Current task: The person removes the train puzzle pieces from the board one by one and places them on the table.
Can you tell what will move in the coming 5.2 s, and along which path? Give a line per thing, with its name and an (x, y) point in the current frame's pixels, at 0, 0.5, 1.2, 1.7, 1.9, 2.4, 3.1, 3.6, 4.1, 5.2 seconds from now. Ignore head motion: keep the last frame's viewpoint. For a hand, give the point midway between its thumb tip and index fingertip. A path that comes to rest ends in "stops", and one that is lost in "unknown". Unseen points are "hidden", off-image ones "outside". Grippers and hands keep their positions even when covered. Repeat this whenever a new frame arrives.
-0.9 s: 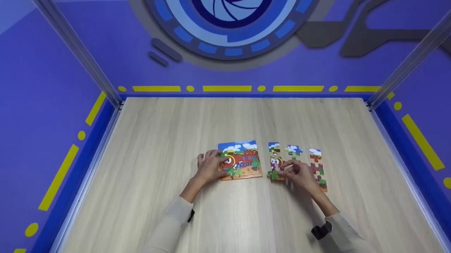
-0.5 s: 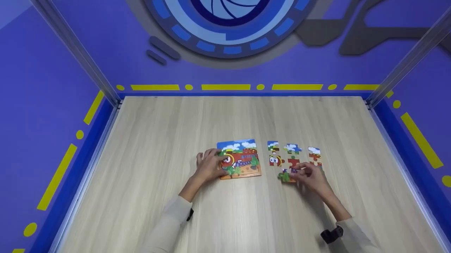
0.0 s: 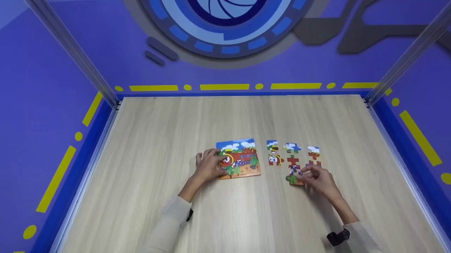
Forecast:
right hand: (302, 177) (301, 178) (301, 181) (300, 179) (297, 174) (274, 174) (234, 171) (231, 170) stops

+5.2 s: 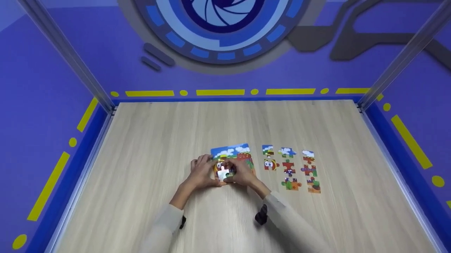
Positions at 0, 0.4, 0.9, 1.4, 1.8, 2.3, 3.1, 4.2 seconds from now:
cactus puzzle corner piece: (224, 174) (223, 175) (224, 175) (234, 175) (243, 177) (258, 179) (272, 182) (273, 180)
right hand: (226, 174) (227, 175) (227, 175) (238, 173) (245, 175) (260, 178) (274, 181) (275, 180)

